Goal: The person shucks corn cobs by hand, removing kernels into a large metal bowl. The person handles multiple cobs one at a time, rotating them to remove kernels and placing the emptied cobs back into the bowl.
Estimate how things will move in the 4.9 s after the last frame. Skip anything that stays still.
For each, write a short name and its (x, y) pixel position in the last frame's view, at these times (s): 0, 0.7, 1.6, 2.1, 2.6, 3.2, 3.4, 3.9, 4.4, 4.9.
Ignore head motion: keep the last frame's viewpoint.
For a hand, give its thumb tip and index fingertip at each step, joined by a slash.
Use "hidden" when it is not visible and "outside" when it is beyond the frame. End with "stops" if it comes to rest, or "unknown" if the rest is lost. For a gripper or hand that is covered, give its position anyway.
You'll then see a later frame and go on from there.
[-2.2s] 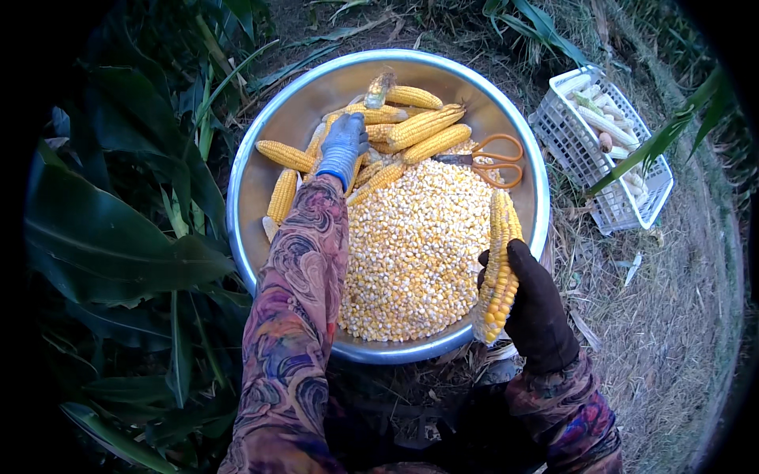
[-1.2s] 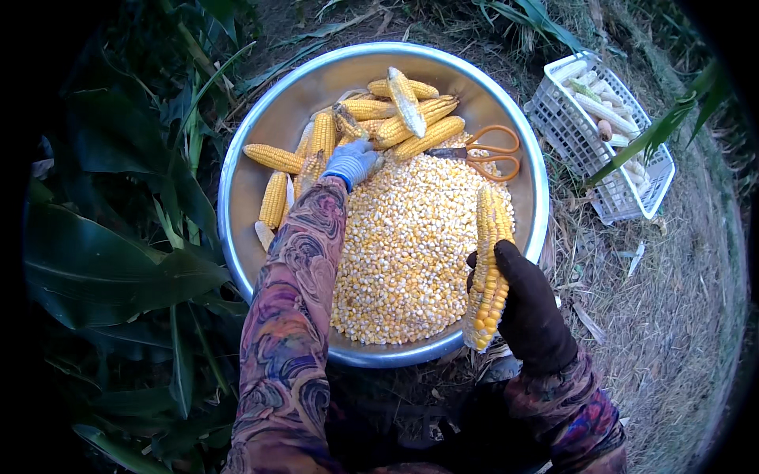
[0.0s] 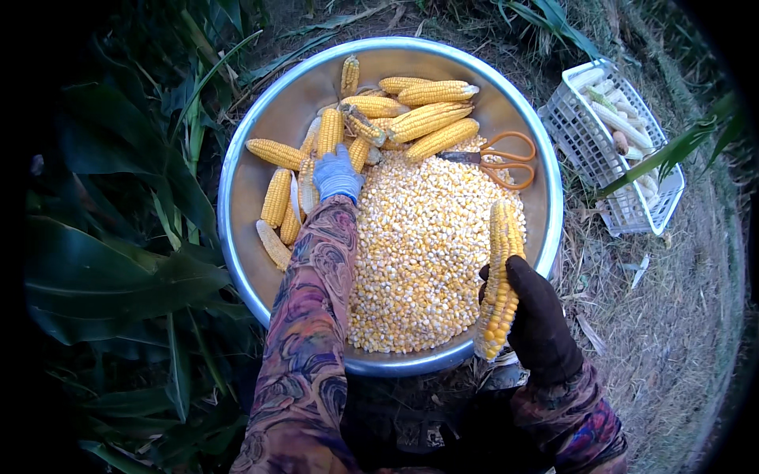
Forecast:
partly shelled corn cob: (500, 280) (484, 278) (486, 281) (489, 286) (492, 285) (492, 286) (489, 287) (501, 285) (496, 284) (476, 286)
small thin corn cob: (350, 77) (367, 80) stops
yellow corn cob with whitish patch: (357, 155) (381, 182) (355, 88) (395, 102) stops
yellow corn cob with white butt: hidden hidden (316, 118) (310, 137) stops
orange-brown mottled corn cob: (307, 186) (307, 186) (319, 203) (323, 210) (398, 63) (387, 84) stops
small dark-spotted corn cob: hidden (368, 176) (368, 176) (368, 176) (367, 152) (454, 123) (472, 126) stops
long yellow corn cob: hidden hidden (303, 281) (303, 281) (303, 281) (303, 281) (303, 281) (315, 237) (326, 206) (324, 209)
left hand: (362, 175)/(339, 152) (365, 202)/(350, 174) (325, 116)/(331, 119) (325, 200)/(321, 200) (375, 180)/(370, 160) (324, 209)/(322, 205) (323, 217)/(327, 215) (332, 208)/(329, 206) (326, 212)/(311, 207) (337, 214)/(308, 205)
right hand: (515, 264)/(487, 273) (498, 259)/(468, 267) (500, 262)/(471, 278) (503, 267)/(481, 278) (506, 268)/(477, 280) (511, 268)/(479, 278) (504, 276)/(478, 282) (517, 269)/(488, 277) (512, 264)/(480, 279) (491, 269)/(465, 284)

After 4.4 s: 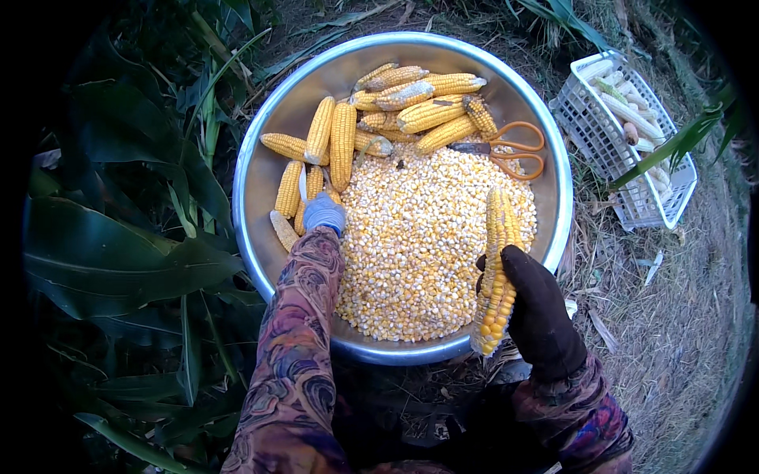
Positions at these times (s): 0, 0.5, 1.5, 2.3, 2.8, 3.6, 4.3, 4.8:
partly shelled corn cob: (497, 271) (477, 273) (494, 269) (520, 256) (536, 262) (524, 258) (522, 250) (546, 252)
long yellow corn cob: (333, 199) (333, 202) (339, 147) stops
plump yellow corn cob: (311, 193) (311, 193) (307, 226) (309, 195) stops
left hand: (336, 206)/(322, 202) (347, 208)/(319, 200) (317, 231)/(298, 217) (372, 242)/(365, 215) (369, 237)/(368, 212) (414, 290)/(427, 267) (451, 290)/(468, 266) (371, 228)/(380, 206)
right hand: (512, 250)/(482, 267) (491, 255)/(467, 272) (512, 249)/(487, 257) (542, 230)/(513, 218) (560, 241)/(532, 225) (553, 238)/(522, 222) (546, 238)/(528, 211) (574, 229)/(544, 208)

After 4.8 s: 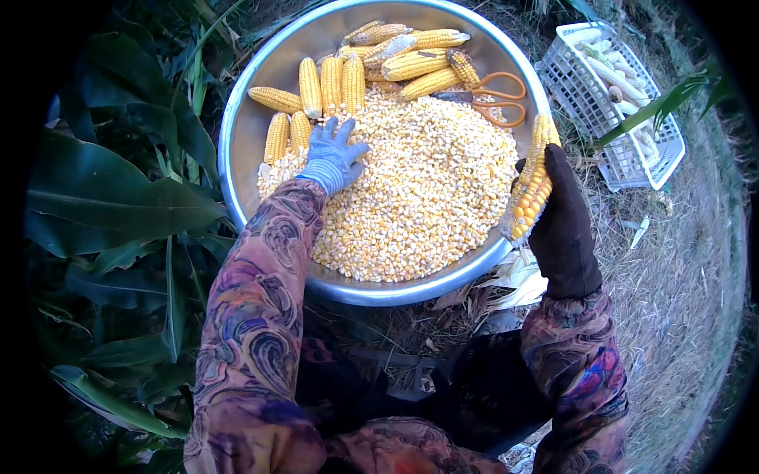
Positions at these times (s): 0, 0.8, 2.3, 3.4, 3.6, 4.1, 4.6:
partly shelled corn cob: (531, 178) (524, 168) (347, 145) (359, 137) (353, 137) (355, 134) (347, 128)
left hand: (359, 171)/(368, 150) (386, 215)/(387, 199) (369, 190)/(348, 146) (378, 208)/(348, 141) (367, 215)/(346, 143) (366, 201)/(356, 143) (359, 196)/(348, 135)
right hand: (558, 154)/(529, 138) (530, 143)/(510, 146) (369, 131)/(366, 146) (366, 122)/(369, 128) (364, 125)/(364, 133) (373, 110)/(363, 138) (371, 107)/(360, 146)

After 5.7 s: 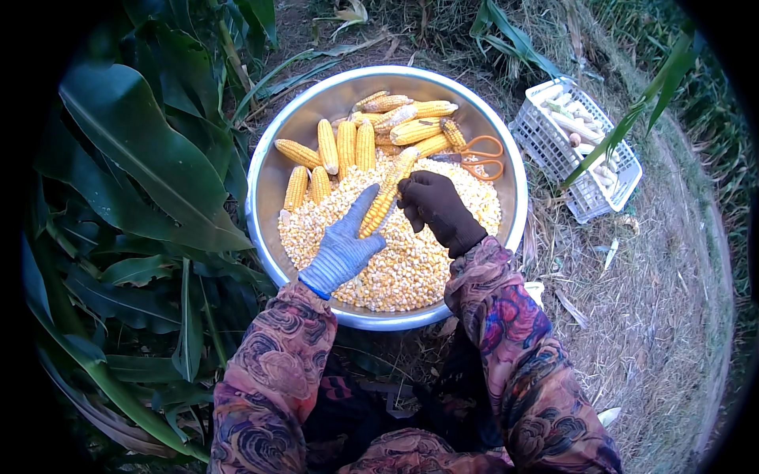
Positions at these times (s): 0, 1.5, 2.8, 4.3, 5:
partly shelled corn cob: (388, 193) (388, 193) (389, 194) (390, 192) (405, 188)
left hand: (381, 238)/(372, 187) (378, 240)/(373, 189) (384, 243)/(374, 194) (403, 200)/(412, 204) (412, 204)/(422, 209)
right hand: (402, 186)/(403, 197) (407, 191)/(405, 194) (398, 194)/(400, 197) (430, 190)/(424, 206) (440, 199)/(445, 215)

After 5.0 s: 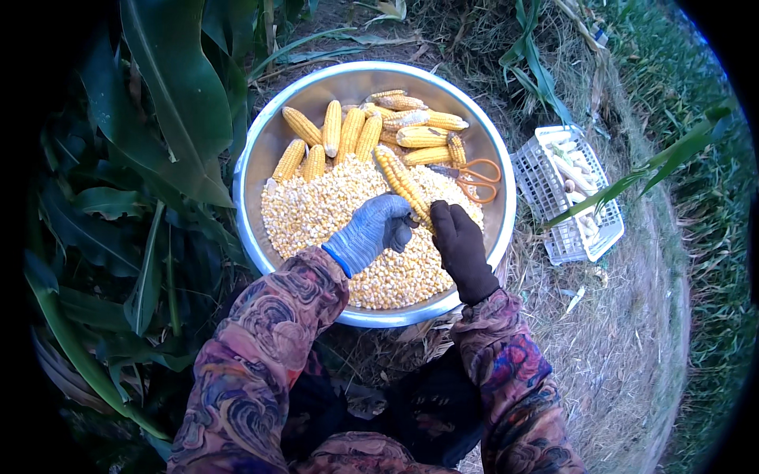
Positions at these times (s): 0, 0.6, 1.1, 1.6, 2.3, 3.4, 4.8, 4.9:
partly shelled corn cob: (404, 187) (415, 189) (416, 195) (423, 197) (431, 207) stops
left hand: (408, 205)/(416, 212) (424, 210)/(424, 222) (426, 200)/(421, 219) (423, 212)/(425, 214) (428, 208)/(427, 227) (419, 205)/(422, 223) (400, 195)/(410, 213) (400, 194)/(411, 214)
right hand: (435, 207)/(435, 224) (432, 233)/(431, 227) (439, 234)/(436, 226) (446, 218)/(440, 236) (438, 226)/(436, 222) (430, 234)/(440, 217) (427, 241)/(439, 212) (428, 241)/(441, 211)

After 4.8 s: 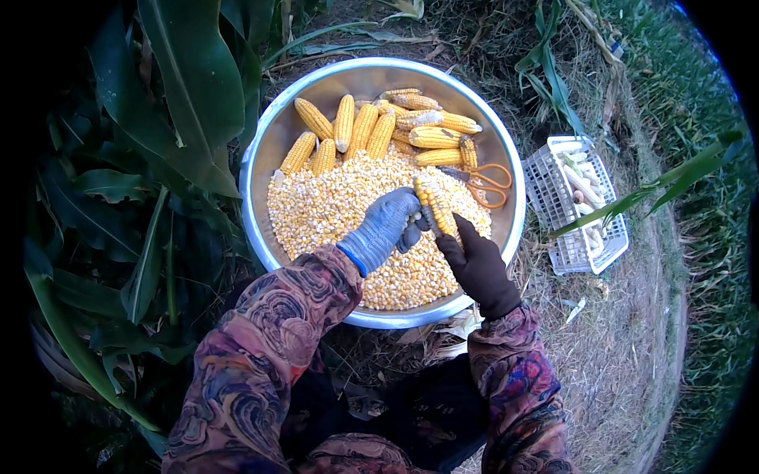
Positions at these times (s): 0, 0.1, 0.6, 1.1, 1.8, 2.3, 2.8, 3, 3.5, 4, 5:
partly shelled corn cob: (436, 210) (438, 213) (435, 217) (441, 217) (436, 208) (442, 223) (437, 223) stops
left hand: (413, 196)/(423, 214) (414, 195)/(423, 215) (414, 204)/(417, 217) (420, 197)/(423, 214) (412, 194)/(420, 200) (414, 186)/(420, 203) (413, 201)/(419, 189) (413, 198)/(422, 199) (418, 202)/(421, 214) (416, 210)/(416, 224) (419, 213)/(419, 220)
right hand: (438, 244)/(451, 215) (439, 244)/(453, 215) (436, 249)/(452, 217) (438, 245)/(453, 217) (436, 243)/(440, 231) (433, 251)/(446, 226) (433, 255)/(447, 224) (436, 253)/(450, 222) stops

